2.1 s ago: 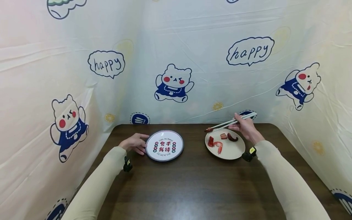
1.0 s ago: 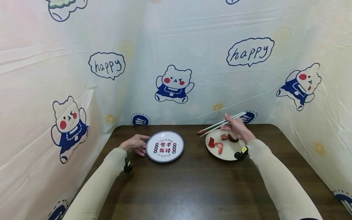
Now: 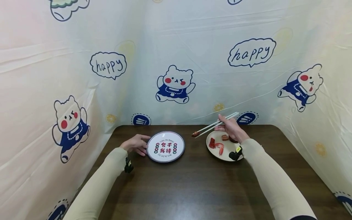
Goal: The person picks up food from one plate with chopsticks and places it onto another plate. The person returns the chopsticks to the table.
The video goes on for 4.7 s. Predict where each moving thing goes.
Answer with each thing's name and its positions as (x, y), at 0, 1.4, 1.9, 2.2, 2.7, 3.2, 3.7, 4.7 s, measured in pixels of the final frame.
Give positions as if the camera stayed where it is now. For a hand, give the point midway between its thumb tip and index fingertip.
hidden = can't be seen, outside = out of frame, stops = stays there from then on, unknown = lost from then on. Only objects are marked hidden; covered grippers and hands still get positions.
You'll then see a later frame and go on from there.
pair of pale chopsticks: (216, 124) (205, 125) (200, 127) (197, 127) (194, 128) (192, 128) (189, 129) (184, 130)
round brown food piece: (195, 134) (185, 136) (180, 138) (177, 138) (175, 138) (172, 138) (170, 139) (165, 141)
right hand: (214, 118) (202, 120) (198, 121) (195, 122) (192, 123) (189, 123) (186, 124) (182, 125)

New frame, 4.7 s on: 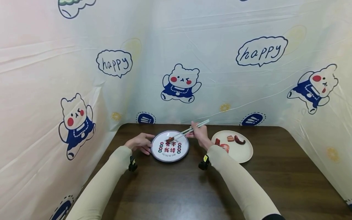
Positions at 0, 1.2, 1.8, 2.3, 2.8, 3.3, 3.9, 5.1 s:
pair of pale chopsticks: (189, 130) (188, 129) (189, 130) (191, 130) (189, 130) (189, 129) (194, 128) (203, 126)
right hand: (187, 125) (185, 124) (187, 124) (188, 124) (186, 125) (185, 124) (190, 122) (199, 120)

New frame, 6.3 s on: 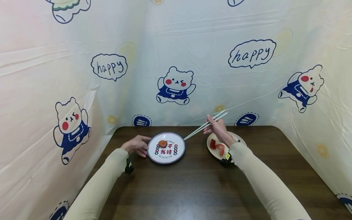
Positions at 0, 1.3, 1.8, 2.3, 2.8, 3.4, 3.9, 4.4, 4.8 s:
pair of pale chopsticks: (206, 125) (215, 124) (217, 123) (221, 123) (226, 124) (232, 126) (238, 128) (246, 131) (248, 134)
right hand: (202, 119) (211, 118) (215, 118) (218, 118) (223, 119) (230, 121) (235, 123) (241, 127) (242, 130)

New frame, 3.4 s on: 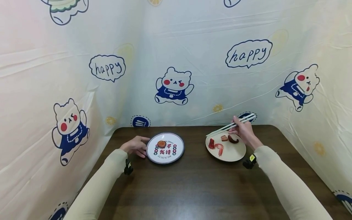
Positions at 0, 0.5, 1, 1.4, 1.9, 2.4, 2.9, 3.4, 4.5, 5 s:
pair of pale chopsticks: (230, 125) (236, 127) (244, 130) (246, 133) (243, 134) stops
right hand: (228, 120) (233, 122) (239, 126) stops

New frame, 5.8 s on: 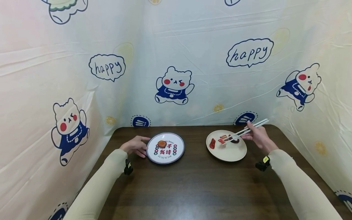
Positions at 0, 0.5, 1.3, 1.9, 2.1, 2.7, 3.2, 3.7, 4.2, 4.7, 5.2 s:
pair of pale chopsticks: (245, 130) (247, 129) (245, 127) (243, 125) (243, 124) (239, 123) (236, 124) (232, 123) (227, 123) (221, 123) (215, 124)
red and pink shrimp: (222, 142) (223, 138) (222, 136) (220, 134) (220, 134) (217, 133) (214, 133) (210, 134) (205, 133) (199, 133) (194, 134)
right hand: (242, 126) (244, 125) (243, 122) (241, 120) (240, 120) (237, 118) (233, 118) (229, 118) (225, 117) (218, 117) (213, 118)

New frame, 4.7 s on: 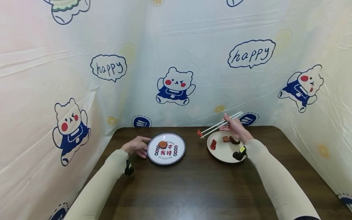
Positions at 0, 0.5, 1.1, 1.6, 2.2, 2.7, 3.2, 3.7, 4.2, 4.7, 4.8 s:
pair of pale chopsticks: (222, 124) (216, 125) (212, 125) (209, 125) (205, 125) (202, 126) (198, 127) (196, 127) (193, 128) stops
red and pink shrimp: (200, 134) (195, 135) (192, 135) (188, 136) (185, 137) (182, 138) (179, 140) (177, 140) (175, 141) stops
right hand: (219, 118) (214, 119) (210, 119) (206, 119) (202, 120) (199, 120) (195, 121) (193, 122) (190, 122) stops

